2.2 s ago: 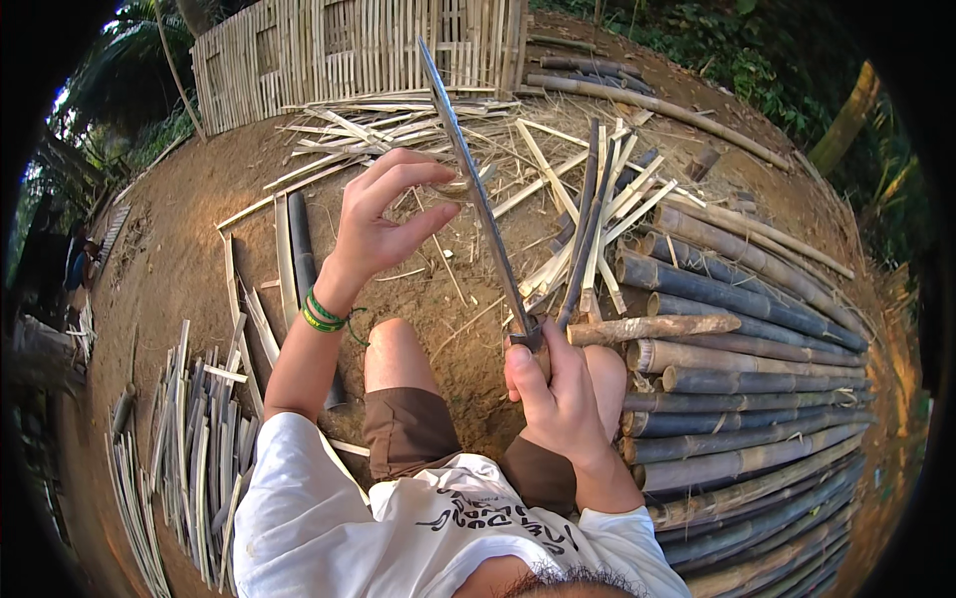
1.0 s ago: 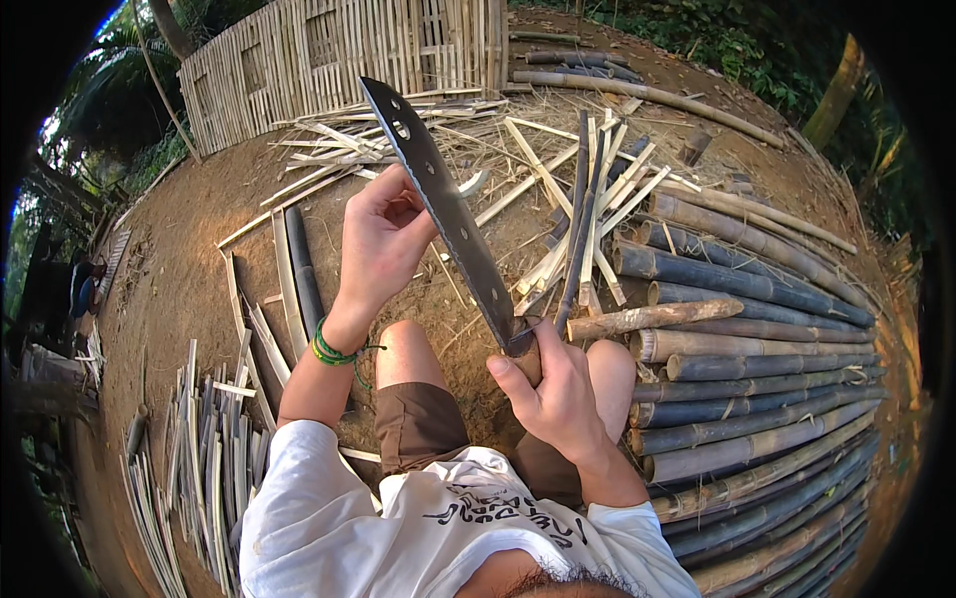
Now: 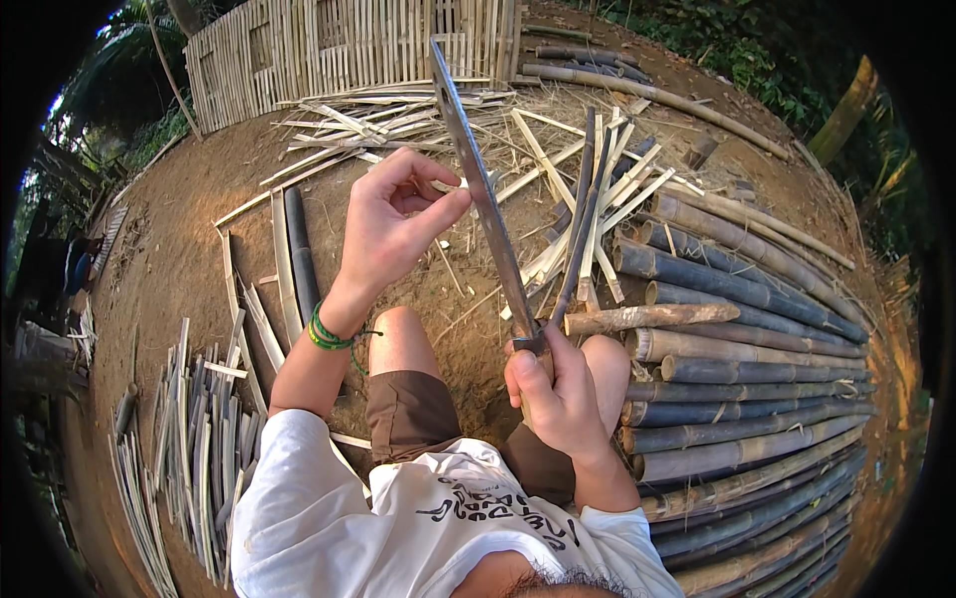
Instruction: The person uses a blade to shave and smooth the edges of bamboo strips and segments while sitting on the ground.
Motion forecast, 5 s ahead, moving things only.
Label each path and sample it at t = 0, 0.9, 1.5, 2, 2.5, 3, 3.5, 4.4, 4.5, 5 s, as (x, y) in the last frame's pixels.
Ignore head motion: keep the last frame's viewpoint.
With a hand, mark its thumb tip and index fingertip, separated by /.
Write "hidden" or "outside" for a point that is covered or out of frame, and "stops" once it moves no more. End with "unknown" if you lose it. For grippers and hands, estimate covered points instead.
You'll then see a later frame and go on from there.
machete with perforated blade: (494, 232) (495, 231) (516, 222) (538, 211) (507, 140) (493, 153) (439, 82) (378, 98) (377, 105) (401, 95)
wooden log club: (651, 317) (651, 317) (651, 317) (651, 317) (651, 317) (651, 317) (651, 317) (657, 337) (664, 340) (769, 235)
dark bamboo strip: (456, 187) (452, 186) (465, 167) (484, 159) (460, 116) (460, 117) (491, 95) (441, 109) (440, 110) (458, 102)
left hand: (461, 197)/(454, 184) (447, 85)/outside (739, 113)/outside (733, 98)/(777, 3) unknown
right hand: (510, 355)/(512, 358) (515, 348)/(514, 354) (526, 323)/(529, 326) (541, 298)/(533, 318) (517, 235)/(510, 257) (492, 207)/(492, 241) (435, 117)/(397, 144) (636, 326)/(640, 348) (642, 334)/(655, 351) (740, 207)/(777, 188)

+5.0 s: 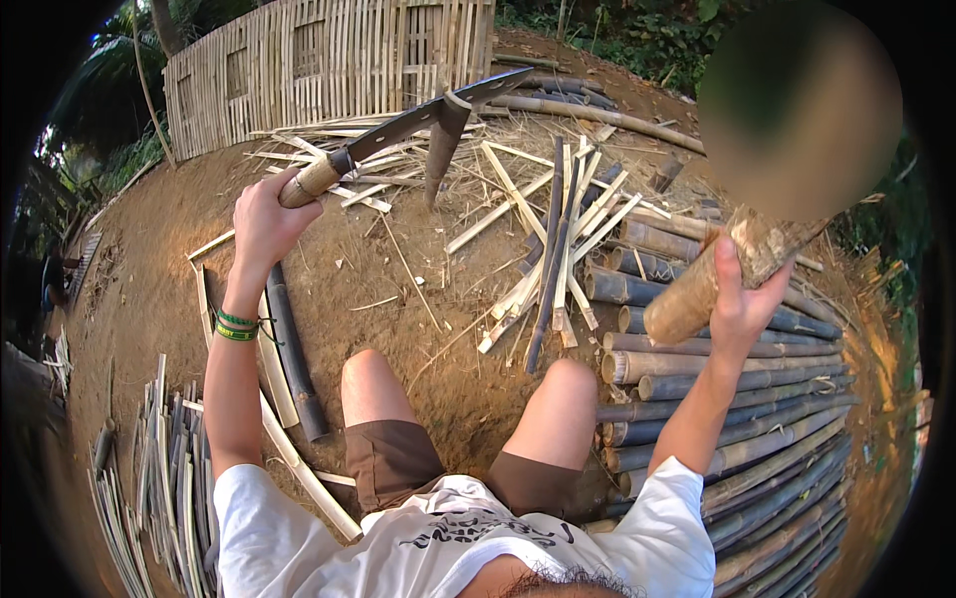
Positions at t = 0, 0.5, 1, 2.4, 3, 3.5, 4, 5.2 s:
machete with perforated blade: (388, 135) (381, 158) (369, 136) (424, 155) (434, 182) (425, 175) (429, 211) (406, 261)
wooden log club: (739, 257) (497, 183) (547, 126) (496, 219) (520, 253) (712, 167) (490, 262) (471, 282)
dark bamboo strip: (444, 142) (416, 149) (396, 118) (465, 113) (492, 120) (468, 123) (493, 130) (417, 176)
left hand: (311, 206)/(302, 180) (322, 208)/(316, 188) (332, 198)/(319, 182) (371, 196)/(361, 181) (379, 214)/(375, 204) (369, 210)/(365, 201) (377, 237)/(373, 230) (356, 286)/(351, 281)
right hand: (715, 241)/(749, 219) (508, 244)/(532, 220) (524, 174)/(571, 139) (510, 266)/(529, 245) (521, 297)/(530, 278) (692, 158)/(722, 137) (481, 298)/(497, 283) (482, 318)/(494, 308)

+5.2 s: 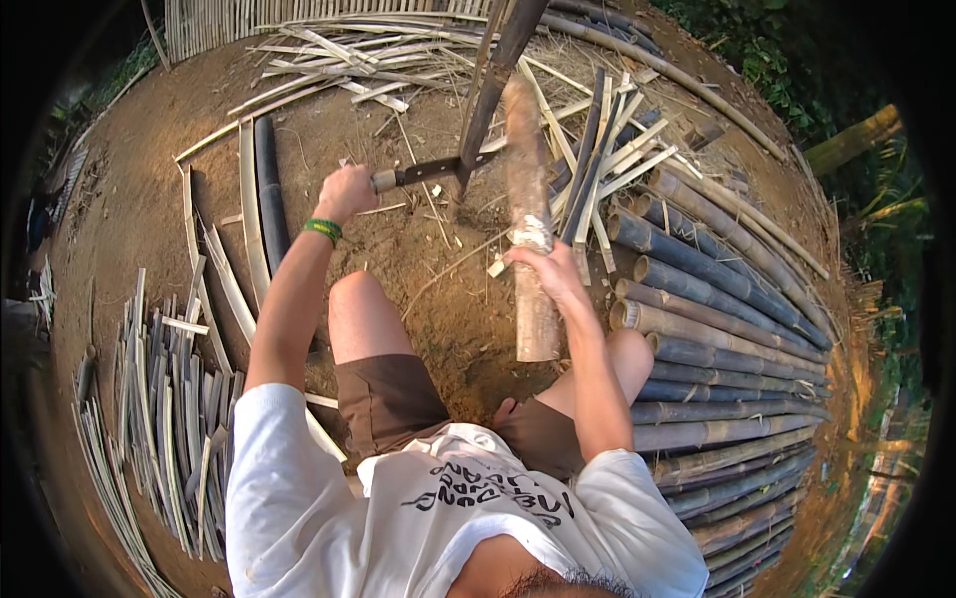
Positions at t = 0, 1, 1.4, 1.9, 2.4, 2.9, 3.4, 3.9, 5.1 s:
machete with perforated blade: (426, 170) (432, 196) (420, 223) (429, 216) (418, 210) (395, 220) (363, 271) (374, 271) (357, 282)
wooden log club: (529, 217) (553, 148) (492, 270) (543, 235) (676, 302) (684, 370) stops
dark bamboo strip: (499, 75) (480, 107) (478, 114) (575, 192) (575, 192) (575, 192) (575, 192) (508, 165) (571, 207)
left hand: (364, 193)/(359, 187) (390, 226)/(386, 222) (381, 246)/(375, 242) (396, 237)/(383, 236) (397, 248)/(387, 252) (402, 267)/(383, 272) (384, 315)/(355, 310) (401, 336)/(365, 314) (393, 343)/(354, 323)
right hand: (512, 249)/(523, 239) (529, 191)/(554, 170) (493, 310)/(517, 294) (555, 272)/(568, 260) (663, 379)/(688, 360) (560, 313)/(572, 302) (518, 295)/(523, 291) (441, 201)/(445, 216) (493, 168)/(504, 161)

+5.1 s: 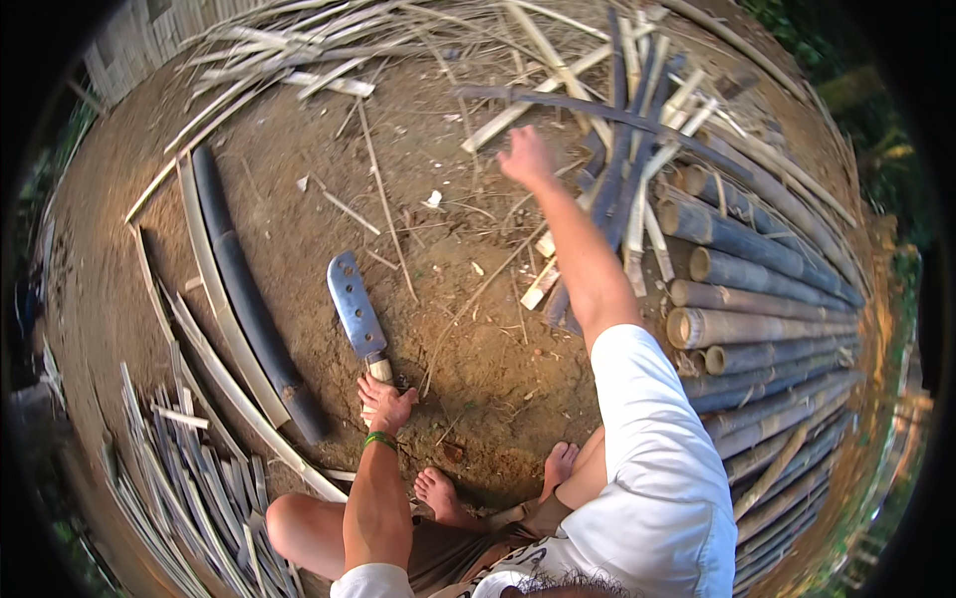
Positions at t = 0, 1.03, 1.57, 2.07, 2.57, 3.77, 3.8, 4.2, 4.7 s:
machete with perforated blade: (361, 321) (361, 319) (371, 301) (389, 305) (412, 322) stops
split-off bamboo strip: (600, 112) (614, 138) (569, 126) stops
dark half-round bamboo segment: (243, 296) (243, 296) (243, 296) (243, 296) (243, 296) (258, 321) (259, 323) (258, 318) (258, 345)
left hand: (420, 389)/(368, 370) (421, 386)/(369, 369) (406, 368)/(372, 354) (398, 367)/(370, 344) (285, 421)/(268, 417) (327, 385)/(293, 398) (327, 386)/(293, 398) (344, 390)/(330, 392) (322, 414)/(350, 407)
right hand: (511, 148)/(523, 135) (563, 177)/(567, 177) (450, 295)/(450, 307) (415, 353)/(418, 343) (449, 389)/(460, 355) stops

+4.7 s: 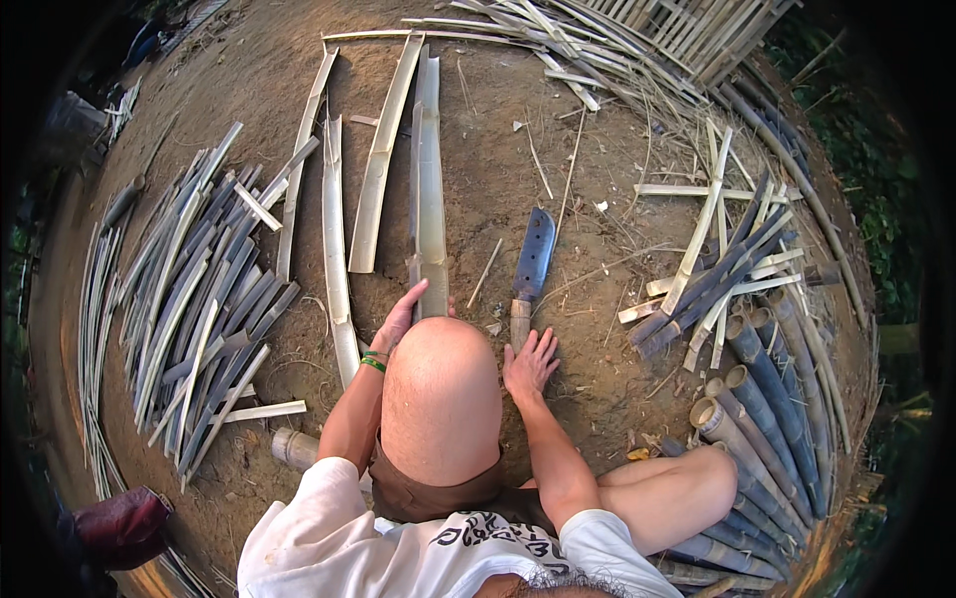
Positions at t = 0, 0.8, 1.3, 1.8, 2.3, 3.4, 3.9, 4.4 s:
dark half-round bamboo segment: (429, 187) (443, 205) (457, 204) (458, 205) (411, 170) (655, 90) (671, 87) (690, 84)
left hand: (427, 280)/(447, 296) (452, 342)/(430, 331) (447, 353)/(444, 340) (434, 200)/(427, 212) (423, 115)/(416, 138) unknown
right hand: (508, 348)/(538, 332) (480, 325)/(501, 313) (447, 335)/(492, 317) (459, 359)/(494, 340) (495, 326)/(524, 312) unknown

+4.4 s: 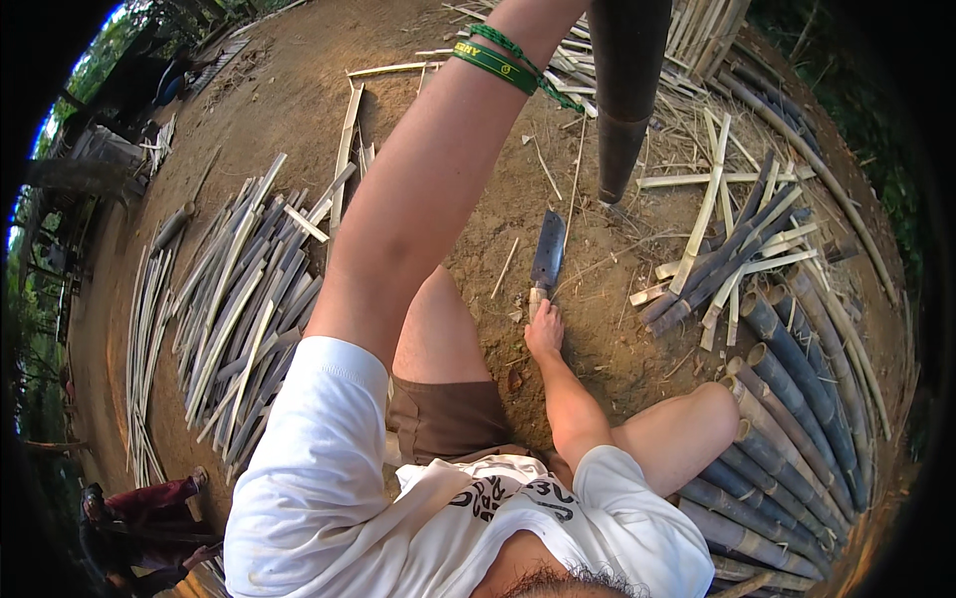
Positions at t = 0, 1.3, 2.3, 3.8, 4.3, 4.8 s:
machete with perforated blade: (547, 266) (777, 238) (713, 229) (759, 220) (749, 210) (721, 207)
dark half-round bamboo segment: (627, 75) (736, 79) (757, 178) (766, 154) (760, 148) (758, 154)
right hand: (527, 328)/(544, 301) (737, 351)/(741, 331) (709, 400)/(746, 362) (753, 383)/(755, 361) (737, 371)/(740, 352) (711, 375)/(730, 350)

